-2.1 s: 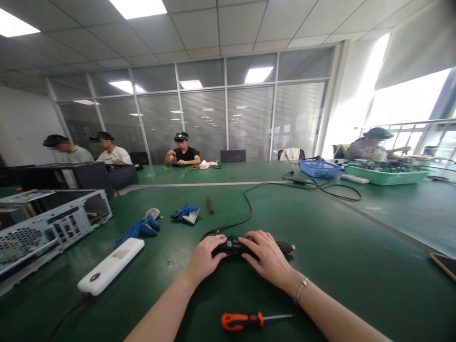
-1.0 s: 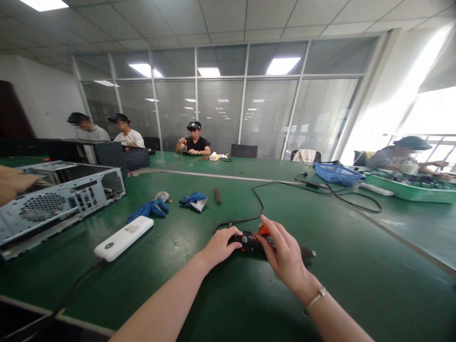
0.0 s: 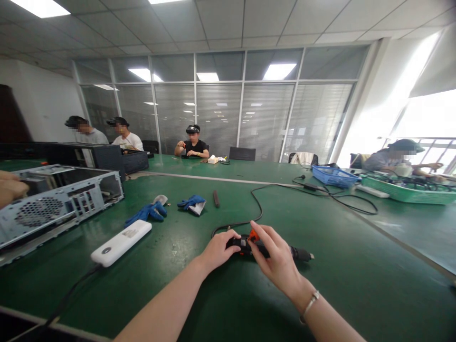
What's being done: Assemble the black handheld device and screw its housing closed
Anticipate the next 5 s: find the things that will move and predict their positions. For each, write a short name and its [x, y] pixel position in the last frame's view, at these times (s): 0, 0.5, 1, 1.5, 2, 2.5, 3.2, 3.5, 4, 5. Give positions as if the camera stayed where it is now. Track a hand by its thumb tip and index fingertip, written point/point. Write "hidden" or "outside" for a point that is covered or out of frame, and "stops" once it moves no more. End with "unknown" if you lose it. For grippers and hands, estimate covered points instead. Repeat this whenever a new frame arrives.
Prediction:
orange and black screwdriver: [253, 237] [255, 235] [251, 234] [252, 236] [254, 233] [253, 235] [255, 220] [248, 212] [253, 215] [252, 215]
right hand: [255, 243]/[251, 222] [257, 240]/[252, 223] [257, 242]/[249, 224] [255, 243]/[252, 223] [258, 240]/[253, 222] [257, 242]/[255, 222] [256, 225]/[257, 205] [252, 216]/[250, 198] [251, 220]/[256, 201] [253, 220]/[255, 201]

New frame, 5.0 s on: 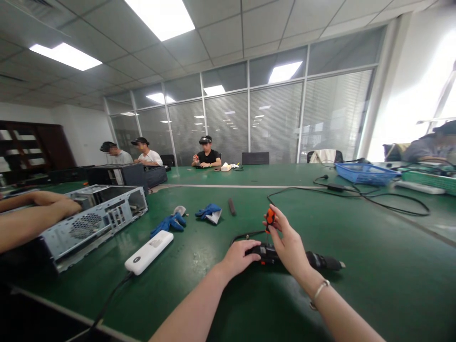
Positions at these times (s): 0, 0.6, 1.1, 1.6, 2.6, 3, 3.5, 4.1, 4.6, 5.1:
orange and black screwdriver: [269, 221] [271, 225] [255, 234] [245, 228] [248, 233] stops
black housing cover: [276, 254] [275, 254] [276, 255] [283, 256] stops
left hand: [261, 258]/[264, 244] [259, 261]/[261, 242] [260, 261]/[260, 251] [256, 258]/[258, 254] [257, 259]/[257, 255] [256, 259]/[256, 256] [255, 258]/[258, 254] [254, 257]/[259, 251] [252, 256]/[255, 255] [254, 257]/[259, 252]
right hand: [270, 226]/[271, 207] [270, 229]/[273, 209] [257, 243]/[257, 223] [247, 234]/[243, 216] [251, 238]/[245, 221] stops

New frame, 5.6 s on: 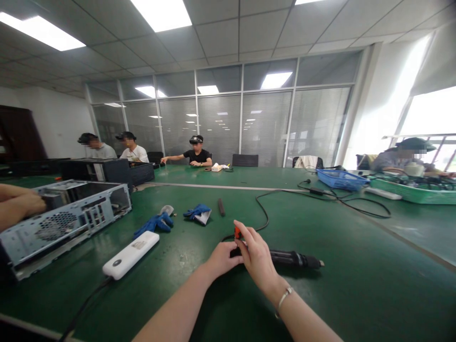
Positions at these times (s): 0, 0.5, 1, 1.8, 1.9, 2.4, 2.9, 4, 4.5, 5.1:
orange and black screwdriver: [237, 236] [235, 237] [235, 236] [235, 238] [236, 237] [232, 264] [261, 308] [262, 283] [264, 282] [262, 277]
black corded handheld device body: [274, 257] [272, 259] [273, 258] [273, 257] [273, 257] [270, 257] [278, 256] hidden hidden [441, 276]
black housing cover: [271, 255] [269, 256] [270, 255] [269, 254] [269, 254] [264, 254] [267, 254] hidden hidden [371, 239]
left hand: [242, 259]/[245, 256] [240, 258]/[243, 258] [240, 258]/[243, 258] [241, 259]/[243, 258] [241, 259]/[244, 258] [243, 260]/[249, 248] [246, 261]/[249, 245] [256, 287]/[259, 276] [257, 285]/[261, 274] [256, 281]/[261, 273]
right hand: [241, 241]/[234, 222] [239, 243]/[232, 223] [239, 244]/[232, 225] [240, 245]/[235, 225] [240, 245]/[236, 225] [240, 278]/[227, 256] [257, 316]/[239, 296] unknown

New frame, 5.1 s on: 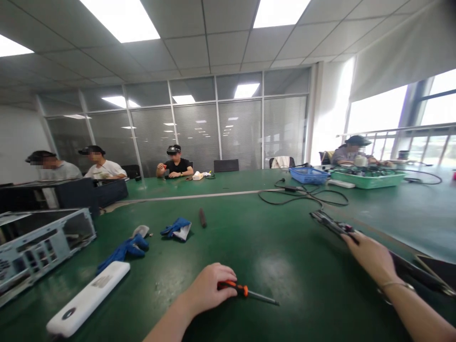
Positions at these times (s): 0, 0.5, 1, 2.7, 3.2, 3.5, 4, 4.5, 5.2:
orange and black screwdriver: [246, 291] [246, 293] [246, 301] [247, 305] stops
black corded handheld device body: [390, 258] [390, 258] [390, 258] hidden hidden hidden [288, 238] [253, 261] [255, 258]
black housing cover: [337, 229] [331, 238] [292, 237] [248, 275] [248, 276] [248, 277] [248, 277] stops
left hand: [239, 297]/[243, 286] [238, 298]/[242, 288] [243, 303]/[244, 293] [227, 291]/[229, 268] [228, 292]/[229, 270] [228, 292]/[229, 270] [228, 293]/[229, 271] stops
right hand: [346, 235]/[349, 236] [340, 247]/[347, 246] [304, 245]/[303, 238] unknown

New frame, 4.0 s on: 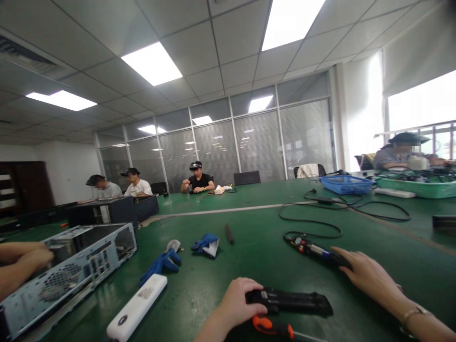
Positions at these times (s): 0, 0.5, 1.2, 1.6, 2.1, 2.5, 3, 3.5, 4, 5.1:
black corded handheld device body: [331, 257] [294, 280] [295, 278] [297, 276] [289, 277] [286, 276] [284, 278] [283, 277] [285, 282] [283, 282]
black housing cover: [289, 301] [288, 306] [290, 305] [286, 293] [277, 275] [275, 273] [273, 275] [273, 273] [278, 279] [280, 279]
left hand: [268, 317]/[266, 292] [266, 319]/[265, 293] [267, 318]/[265, 295] [261, 304]/[263, 280] [258, 286]/[258, 267] [251, 281]/[254, 265] [248, 277]/[253, 265] [248, 276]/[252, 264] [252, 283]/[256, 271] [254, 281]/[257, 271]
right hand: [344, 265]/[333, 248] [311, 290]/[292, 265] [331, 293]/[317, 279] [318, 287]/[304, 273] [304, 288]/[291, 267] [301, 283]/[289, 266] [298, 285]/[286, 267] [296, 282]/[285, 267] [303, 285]/[291, 270] [304, 287]/[292, 273]

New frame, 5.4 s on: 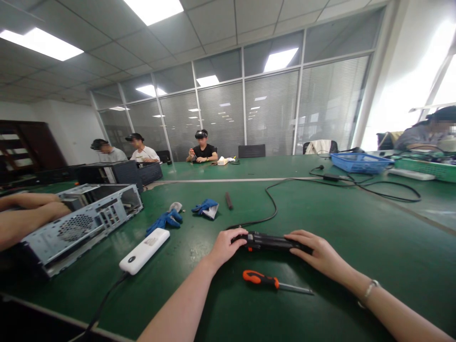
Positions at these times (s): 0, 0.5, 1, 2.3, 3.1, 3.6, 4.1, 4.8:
orange and black screwdriver: [276, 283] [276, 283] [276, 283] [251, 264] [260, 244] [262, 241] [262, 245] [263, 245]
left hand: [246, 241]/[250, 234] [246, 243]/[251, 237] [250, 253]/[250, 239] [252, 255]/[255, 241] stops
right hand: [293, 249]/[284, 237] [292, 250]/[284, 239] [292, 252]/[286, 243] [255, 269]/[244, 255] [265, 250]/[255, 231] [269, 249]/[261, 230] [266, 252]/[258, 234] [267, 254]/[260, 236]

